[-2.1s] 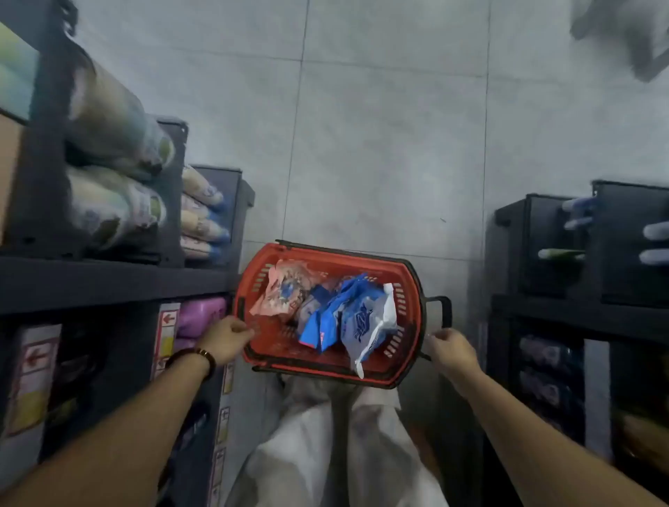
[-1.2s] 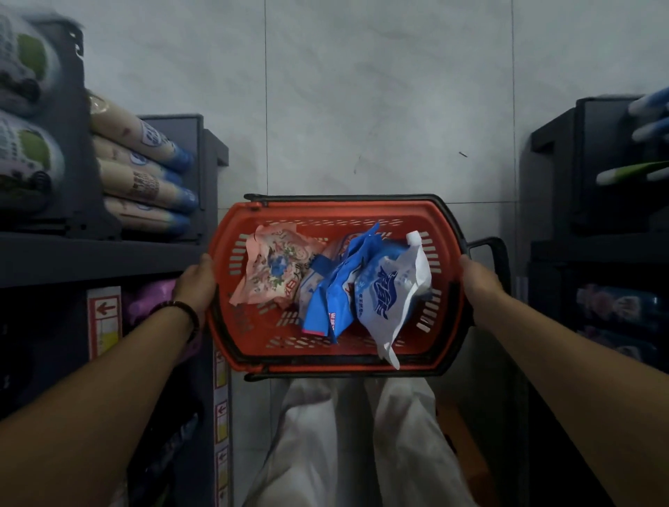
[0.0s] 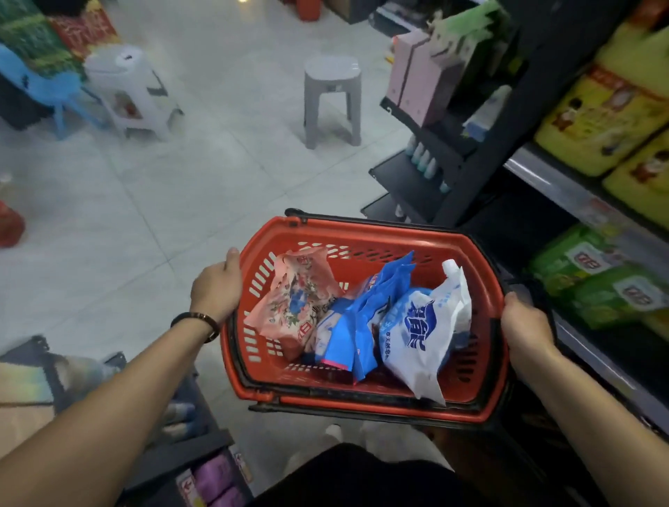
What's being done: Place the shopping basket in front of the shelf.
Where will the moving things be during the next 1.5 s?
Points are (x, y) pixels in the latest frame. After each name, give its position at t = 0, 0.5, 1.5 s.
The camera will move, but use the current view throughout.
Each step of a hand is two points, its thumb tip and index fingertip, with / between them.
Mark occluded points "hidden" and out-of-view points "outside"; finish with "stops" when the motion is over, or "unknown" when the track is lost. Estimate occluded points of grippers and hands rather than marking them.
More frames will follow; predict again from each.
red shopping basket: (364, 319) (501, 424) outside
left hand: (230, 246)/(243, 285) (419, 267)/(397, 299) outside
right hand: (509, 292)/(497, 311) outside unknown

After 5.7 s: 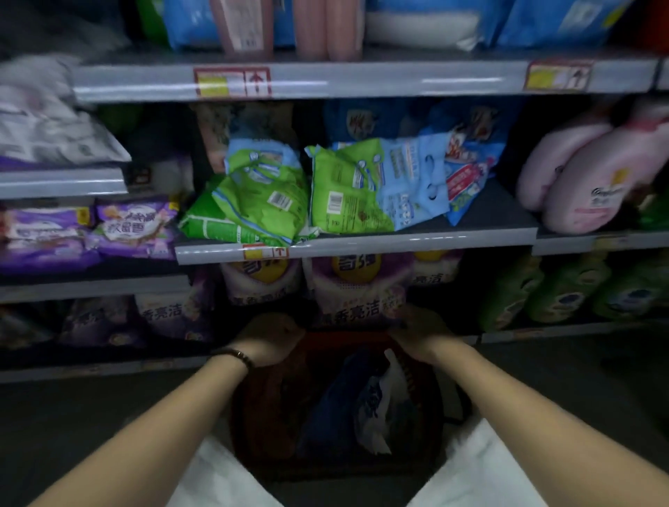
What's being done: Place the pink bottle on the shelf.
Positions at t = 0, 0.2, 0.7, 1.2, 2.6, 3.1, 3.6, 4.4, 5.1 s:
pink bottle: (243, 23) (243, 23) (243, 23) (243, 23) outside outside outside outside outside
pink bottle: (310, 26) (310, 26) (310, 26) (310, 26) (310, 26) (310, 26) (310, 26) (310, 26) outside
pink bottle: (345, 26) (345, 26) (345, 26) (345, 26) (345, 26) (345, 26) (345, 26) (345, 26) outside
left hand: (303, 327)/(294, 340) (313, 296)/(306, 302) (319, 220)/(310, 208) outside outside outside outside outside outside
right hand: (387, 326)/(389, 326) (381, 292)/(383, 290) (378, 212)/(383, 198) outside outside outside outside outside outside

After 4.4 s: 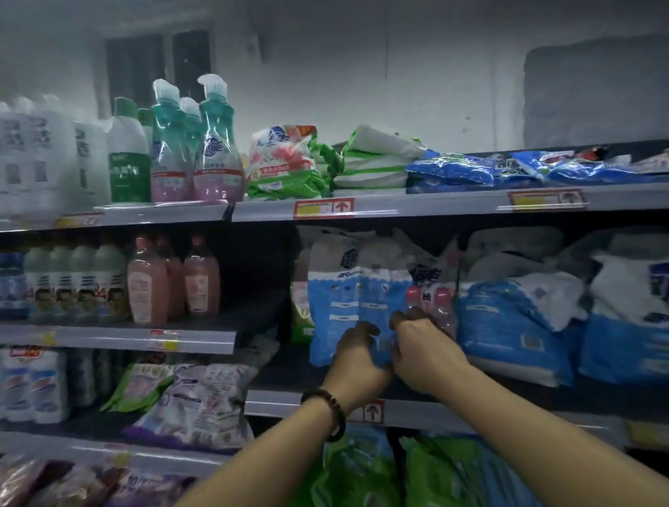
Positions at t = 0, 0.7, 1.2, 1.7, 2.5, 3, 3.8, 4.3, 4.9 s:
pink bottle: (414, 308) (411, 326) (406, 332) (372, 308) (211, 281) (189, 274) (189, 283) stops
pink bottle: (443, 316) (438, 327) stops
left hand: (396, 362)/(378, 334) (432, 345)/(415, 327) (418, 344)/(402, 326) (380, 345)/(367, 310) (215, 292)/(180, 262) (187, 301)/(154, 269) (214, 309)/(200, 294) (375, 360)/(363, 346) (460, 368)/(432, 350)
right hand: (395, 346)/(393, 324) (440, 347)/(447, 319) (429, 347)/(442, 320) (363, 325)/(385, 317) (206, 288)/(217, 266) (185, 277)/(199, 261) (211, 298)/(224, 280) (364, 327)/(364, 314) (450, 345)/(462, 332)

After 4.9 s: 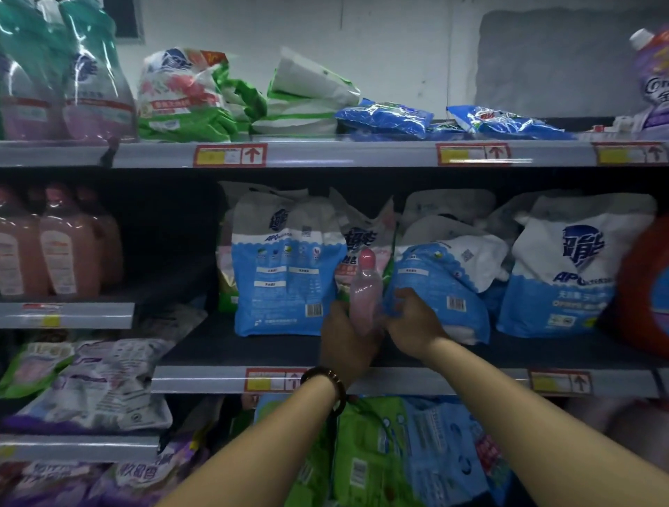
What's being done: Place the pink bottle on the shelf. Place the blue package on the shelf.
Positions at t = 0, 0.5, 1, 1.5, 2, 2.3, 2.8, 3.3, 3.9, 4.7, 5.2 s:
pink bottle: (365, 295) (344, 304) (249, 260) (156, 244) (140, 244) (138, 242) (133, 248) stops
blue and white detergent pouch: (284, 267) (284, 267) (284, 267) (284, 267) (284, 267) (284, 267) (284, 267) (284, 267) (287, 264) (287, 270) (344, 268)
left hand: (384, 332)/(357, 315) (333, 322)/(331, 306) (198, 292)/(189, 275) (128, 306)/(103, 286) (127, 310)/(113, 277) (127, 317)/(118, 296) (126, 308)/(118, 295) (272, 329)/(265, 303) (290, 317)/(247, 287) (281, 316)/(269, 291) (340, 306)/(324, 288)
right hand: (375, 309)/(390, 296) (352, 320)/(348, 296) (245, 272)/(256, 250) (145, 254)/(164, 236) (126, 251)/(142, 232) (123, 256)/(139, 238) (143, 291)/(161, 269) (287, 316)/(299, 300) (330, 298)/(342, 285) (313, 307)/(324, 290) (389, 291)/(399, 289)

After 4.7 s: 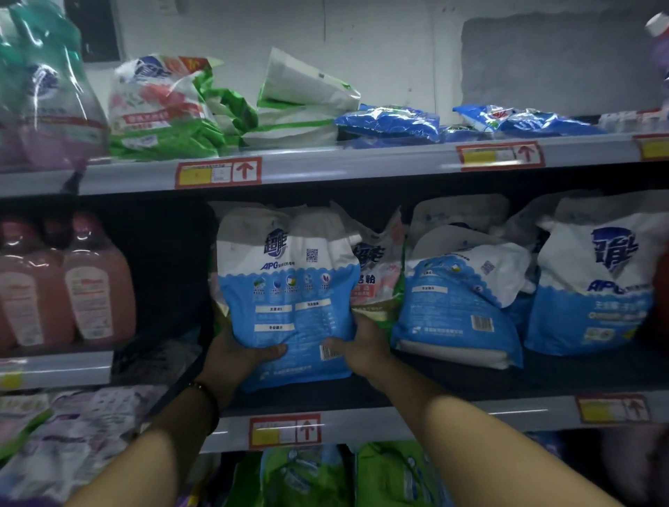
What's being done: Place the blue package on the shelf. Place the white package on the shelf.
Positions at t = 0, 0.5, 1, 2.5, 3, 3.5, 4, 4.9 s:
blue and white detergent pouch: (290, 298) (354, 294) (517, 300) (612, 282) stops
white and purple package: (78, 439) (78, 439) (78, 439) (78, 439) (78, 439) (78, 439) (78, 439) (72, 451)
left hand: (287, 354)/(271, 324) (358, 343)/(335, 320) (548, 350)/(511, 326) outside outside outside outside (46, 455)/(2, 461)
right hand: (322, 340)/(332, 318) (411, 319)/(421, 315) (614, 343)/(618, 333) (565, 430)/(577, 416) outside outside outside (91, 445)/(142, 436)

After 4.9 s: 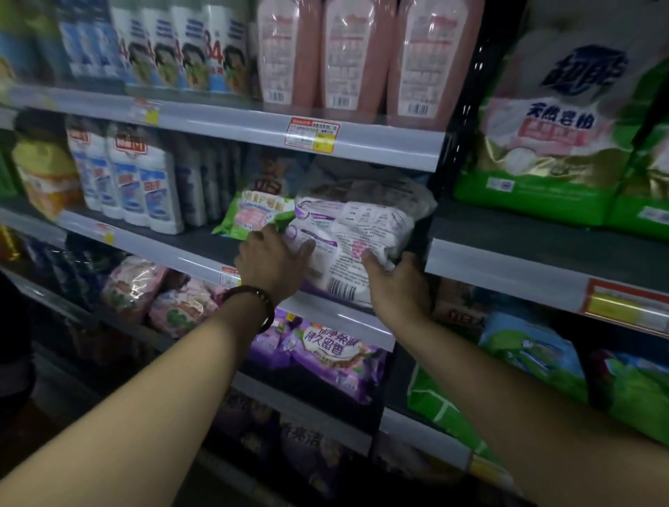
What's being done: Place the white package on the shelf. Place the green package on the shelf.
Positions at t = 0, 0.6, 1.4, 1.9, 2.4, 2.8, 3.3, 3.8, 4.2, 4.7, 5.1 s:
white and purple package: (343, 246) (321, 271) (262, 447) (325, 355) (322, 351) (322, 358) stops
green and light blue package: (638, 397) (638, 397) (638, 397) (638, 397) (638, 397) (638, 397) (638, 397) (638, 397) (656, 437) (633, 436) (646, 440)
left hand: (311, 243)/(274, 236) (283, 256)/(258, 259) outside (285, 346)/(276, 337) (316, 373)/(300, 346) (336, 409)/(324, 379) (487, 491)/(468, 456) outside outside outside outside
right hand: (362, 246)/(390, 260) (342, 274)/(357, 269) (296, 477)/(296, 472) (345, 349)/(361, 344) (342, 378)/(365, 336) (342, 430)/(355, 401) outside/(516, 473) outside outside outside outside

